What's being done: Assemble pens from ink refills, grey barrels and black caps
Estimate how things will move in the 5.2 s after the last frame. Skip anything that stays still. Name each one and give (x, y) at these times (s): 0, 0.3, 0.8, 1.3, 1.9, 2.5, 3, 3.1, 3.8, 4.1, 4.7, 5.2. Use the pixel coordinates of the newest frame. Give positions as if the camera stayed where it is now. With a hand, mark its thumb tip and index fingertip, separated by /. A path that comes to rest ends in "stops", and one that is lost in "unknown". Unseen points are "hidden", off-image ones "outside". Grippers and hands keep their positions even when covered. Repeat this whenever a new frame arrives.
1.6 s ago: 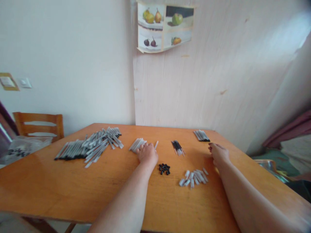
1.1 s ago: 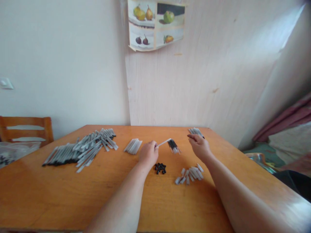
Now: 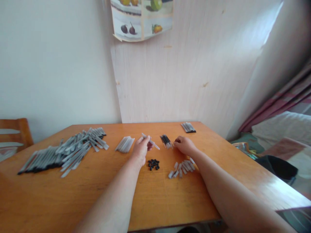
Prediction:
translucent grey pen barrel: (151, 142) (151, 142) (152, 144) (153, 144) (157, 145) (154, 139) (152, 141) (152, 141) (154, 144) (154, 143) stops
thin black ink refill: (169, 140) (170, 140) (171, 141) (175, 143) (163, 143) (170, 130) (170, 133) (170, 134) (161, 141) (156, 142) hidden hidden
left hand: (151, 137)/(151, 139) (152, 137)/(152, 140) (153, 138)/(153, 141) (154, 139)/(154, 142) (157, 139)/(157, 140) (158, 140)/(159, 140) (154, 142)/(154, 141) (154, 142)/(154, 142) (157, 146)/(157, 144) (156, 145)/(156, 142) stops
right hand: (176, 144)/(176, 144) (176, 145)/(176, 145) (177, 146)/(178, 147) (181, 148)/(183, 148) (170, 148)/(170, 149) (183, 130)/(186, 128) (184, 131)/(186, 127) (184, 131)/(186, 127) (178, 133)/(180, 130) (173, 136)/(173, 135) (163, 161)/(159, 162) (165, 160)/(162, 161)

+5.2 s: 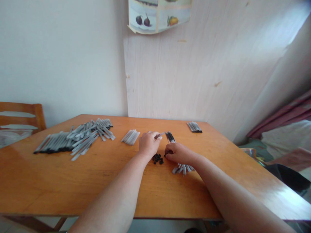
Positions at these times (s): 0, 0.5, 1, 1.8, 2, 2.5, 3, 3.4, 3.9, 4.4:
translucent grey pen barrel: (158, 136) (160, 138) (162, 140) (163, 141) (163, 141) (163, 141) (164, 142) stops
small black end cap: (165, 155) (173, 141) (172, 138) (171, 139) (171, 139) (171, 139) (171, 139) (171, 140) (175, 140) hidden
left hand: (161, 139)/(160, 137) (163, 140)/(162, 139) (165, 142)/(165, 140) (166, 142)/(165, 142) (165, 143)/(165, 142) (166, 143)/(166, 142) (167, 143)/(166, 143) (168, 144)/(167, 145) stops
right hand: (169, 156)/(166, 157) (175, 144)/(174, 143) (174, 140)/(174, 139) (173, 140)/(172, 140) (173, 141)/(173, 141) (173, 142)/(172, 139) (173, 140)/(173, 141) (173, 139)/(175, 145) (175, 136)/(175, 142) (173, 137)/(176, 145)

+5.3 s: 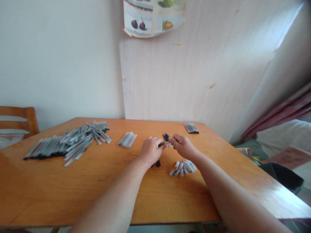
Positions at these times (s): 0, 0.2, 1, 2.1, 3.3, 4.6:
translucent grey pen barrel: (162, 144) (163, 143) (166, 142) (168, 142) (169, 141) (162, 136)
small black end cap: hidden hidden (172, 137) (173, 135) (174, 134) (165, 127)
left hand: (166, 146)/(164, 148) (167, 146)/(164, 148) (170, 144)/(169, 147) (170, 143)/(169, 148) (169, 143)/(170, 148) (165, 140)/(163, 142)
right hand: (170, 139)/(174, 146) (171, 138)/(173, 145) (173, 135)/(174, 141) (175, 133)/(175, 139) (177, 132)/(177, 136) (181, 161)/(179, 160)

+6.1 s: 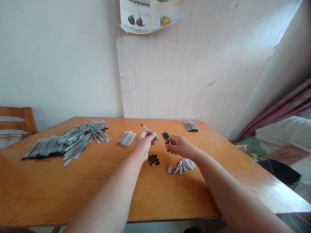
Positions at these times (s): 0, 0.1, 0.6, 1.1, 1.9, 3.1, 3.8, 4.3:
translucent pen cap: (168, 145) (168, 144) (166, 144) (166, 143) (166, 140) stops
right hand: (166, 147)/(167, 147) (165, 146)/(166, 146) (165, 145)/(166, 145) (165, 145)/(166, 145) (166, 142)/(167, 142) (167, 140)/(167, 141) (167, 140)/(167, 139) (167, 141)/(167, 142)

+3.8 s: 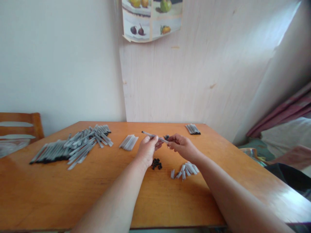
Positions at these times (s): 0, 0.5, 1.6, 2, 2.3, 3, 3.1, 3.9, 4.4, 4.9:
translucent grey pen barrel: (155, 137) (155, 138) (181, 130) (188, 131) (185, 129) (172, 131) (179, 129) (188, 129) stops
small black end cap: (142, 132) (142, 132) (174, 123) (183, 126) (177, 124) (162, 127) (171, 125) (184, 125) hidden hidden
translucent pen cap: (167, 142) (166, 142) (187, 135) (185, 135) (183, 135) (180, 134) (185, 132) hidden hidden hidden
left hand: (159, 136)/(157, 138) (158, 136)/(156, 138) (153, 139)/(154, 144) (154, 139)/(154, 145) (154, 140)/(154, 142) (154, 140)/(149, 135) (154, 140)/(149, 135) (153, 140)/(150, 137) stops
right hand: (169, 144)/(169, 142) (169, 145)/(170, 146) (186, 135)/(187, 138) (191, 135)/(192, 138) (190, 133)/(190, 136) (179, 135)/(180, 135) (183, 133)/(184, 134) (190, 133)/(191, 134) (190, 133)/(191, 134) (194, 131)/(193, 134)

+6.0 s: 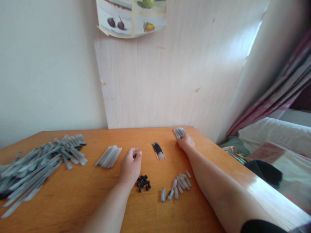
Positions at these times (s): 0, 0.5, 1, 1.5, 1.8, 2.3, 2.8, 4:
translucent grey pen barrel: (176, 133) (176, 133) (171, 136) (169, 139) (168, 140) (171, 141) (173, 138) hidden
small black end cap: hidden hidden (166, 131) (164, 134) (161, 139) (162, 139) (167, 133) hidden
right hand: (178, 138)/(180, 140) (178, 138)/(180, 140) (178, 139)/(179, 140) (171, 141)/(173, 141) (173, 140)/(171, 137) (181, 142)/(181, 142) (179, 142)/(181, 142) unknown

